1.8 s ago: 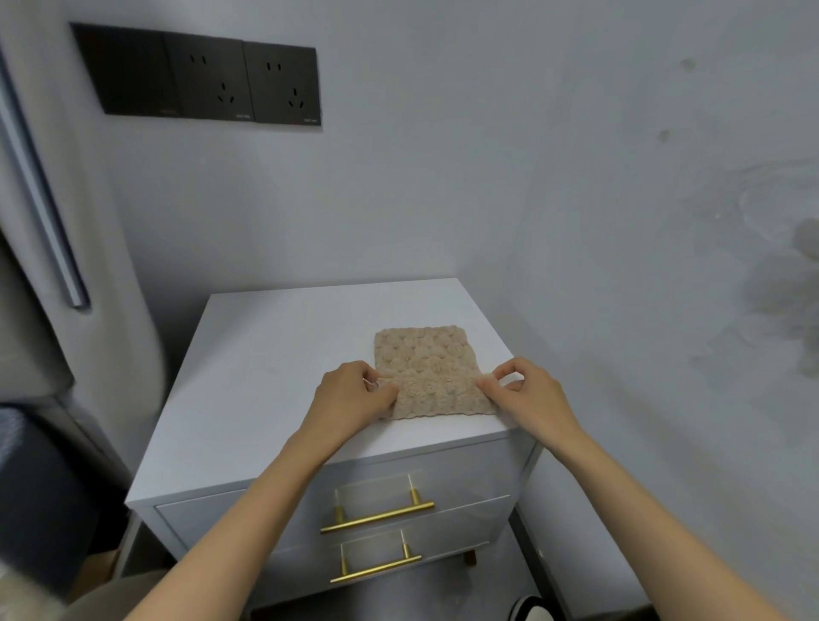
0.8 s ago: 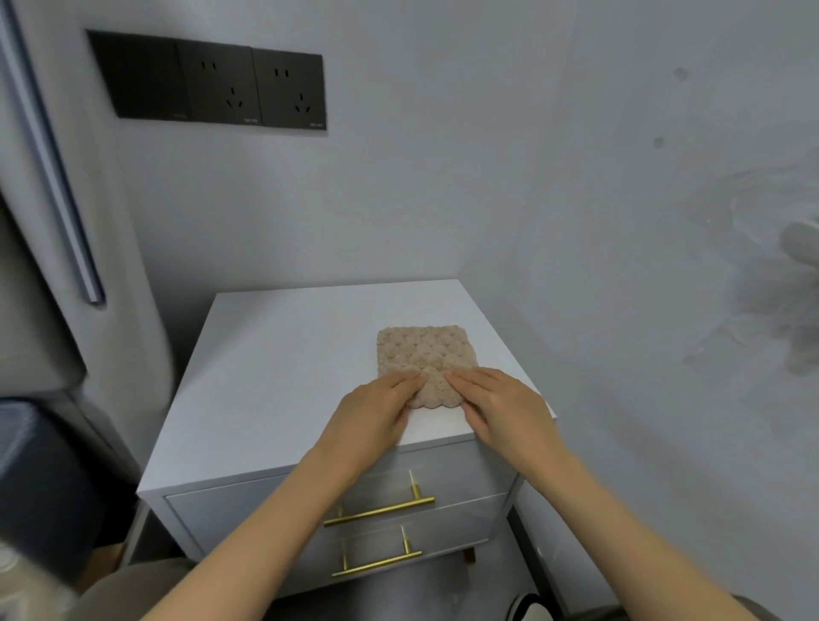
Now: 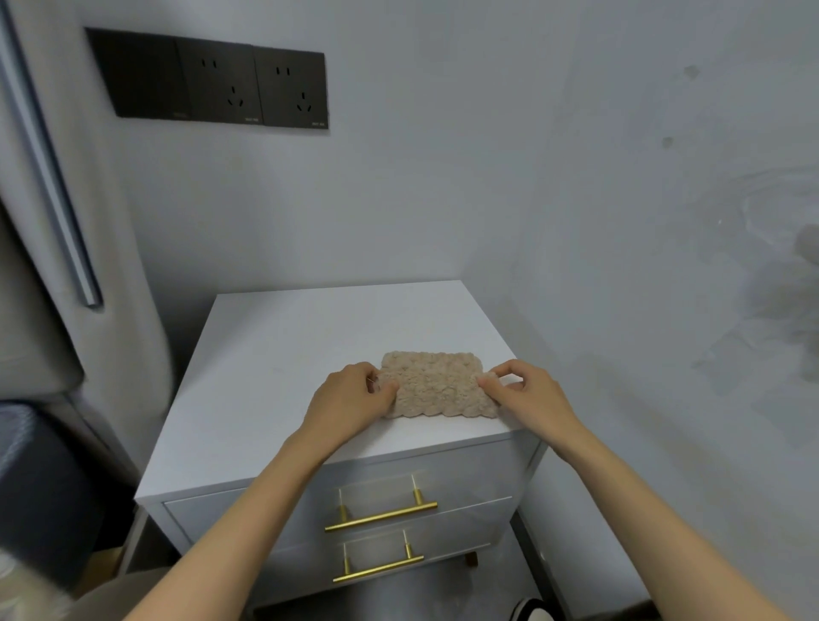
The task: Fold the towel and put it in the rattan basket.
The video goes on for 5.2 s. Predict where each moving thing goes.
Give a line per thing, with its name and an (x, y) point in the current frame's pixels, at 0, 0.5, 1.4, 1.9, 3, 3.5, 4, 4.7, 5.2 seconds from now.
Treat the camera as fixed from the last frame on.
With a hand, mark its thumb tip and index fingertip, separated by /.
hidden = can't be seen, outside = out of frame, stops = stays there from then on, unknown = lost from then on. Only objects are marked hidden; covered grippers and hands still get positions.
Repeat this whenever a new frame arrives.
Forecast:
beige textured towel: (436, 385) (434, 381) (444, 387) (443, 392) (630, 454) outside outside outside outside
left hand: (395, 380)/(381, 390) (412, 387)/(428, 374) (406, 366)/(409, 375) (421, 381)/(381, 390) (597, 367)/(581, 362) outside outside outside outside
right hand: (476, 373)/(482, 381) (465, 396)/(443, 379) (487, 379)/(503, 398) (478, 381)/(504, 385) (630, 421)/(604, 437) outside outside outside outside

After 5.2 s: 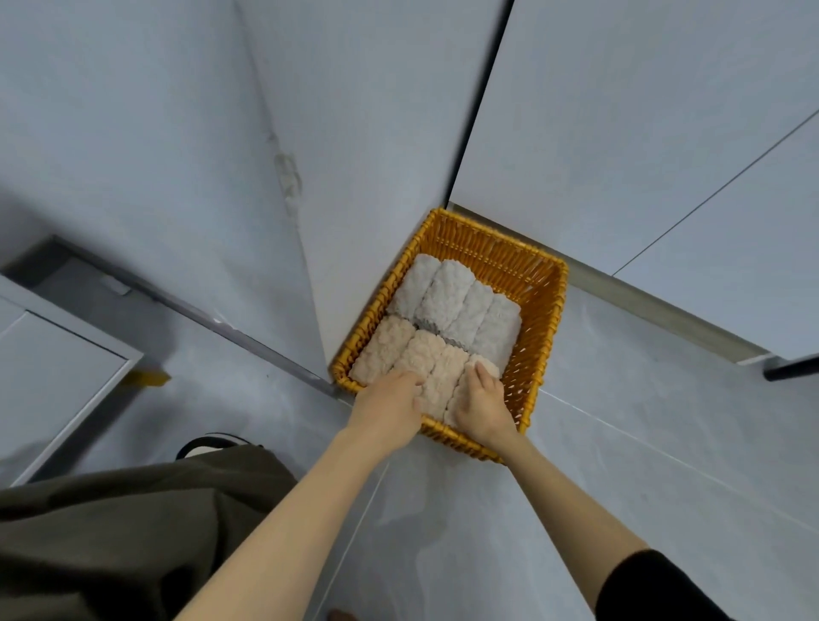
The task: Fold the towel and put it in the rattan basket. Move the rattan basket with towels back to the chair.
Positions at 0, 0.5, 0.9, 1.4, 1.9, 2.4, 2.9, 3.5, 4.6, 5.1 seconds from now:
left hand: (415, 392)/(422, 373) (410, 389)/(416, 366) (400, 336)/(404, 309) outside unknown
right hand: (464, 399)/(474, 363) (462, 397)/(465, 379) (450, 358)/(450, 325) (202, 309)/(129, 227) unknown

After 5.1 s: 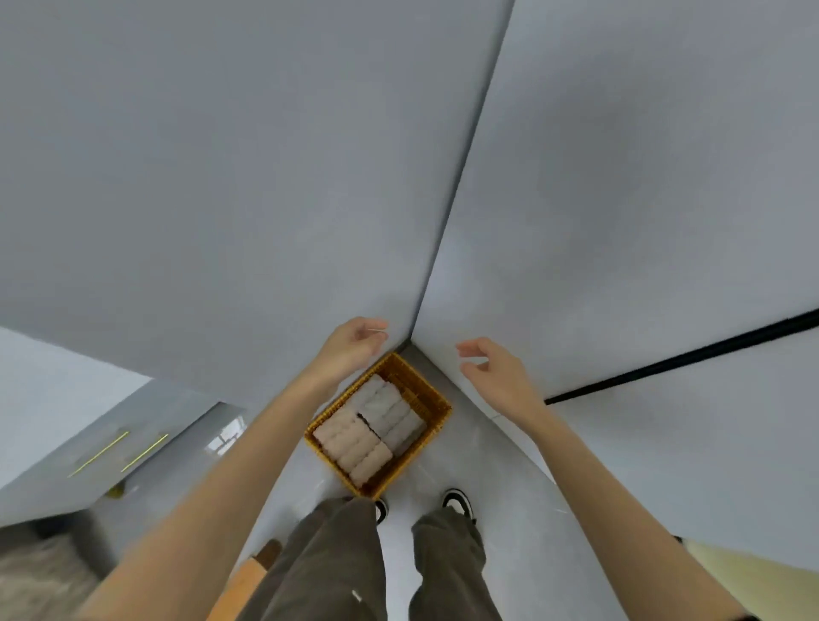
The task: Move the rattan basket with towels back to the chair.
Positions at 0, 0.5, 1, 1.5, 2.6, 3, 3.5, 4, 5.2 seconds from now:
beige textured towel: (371, 464) (371, 464) (371, 464) (372, 467) (410, 583) outside outside outside outside
rattan basket: (377, 425) (377, 425) (377, 425) (381, 429) (423, 494) (462, 553) outside outside outside
left hand: (380, 331)/(386, 323) (343, 417)/(334, 410) (351, 459)/(324, 456) (330, 463)/(309, 460) (325, 577)/(280, 568) outside/(298, 609) outside outside outside
right hand: (466, 357)/(457, 340) (441, 384)/(432, 371) (406, 401)/(401, 382) (413, 383)/(403, 370) (491, 416)/(470, 390) (566, 495)/(544, 456) outside outside outside

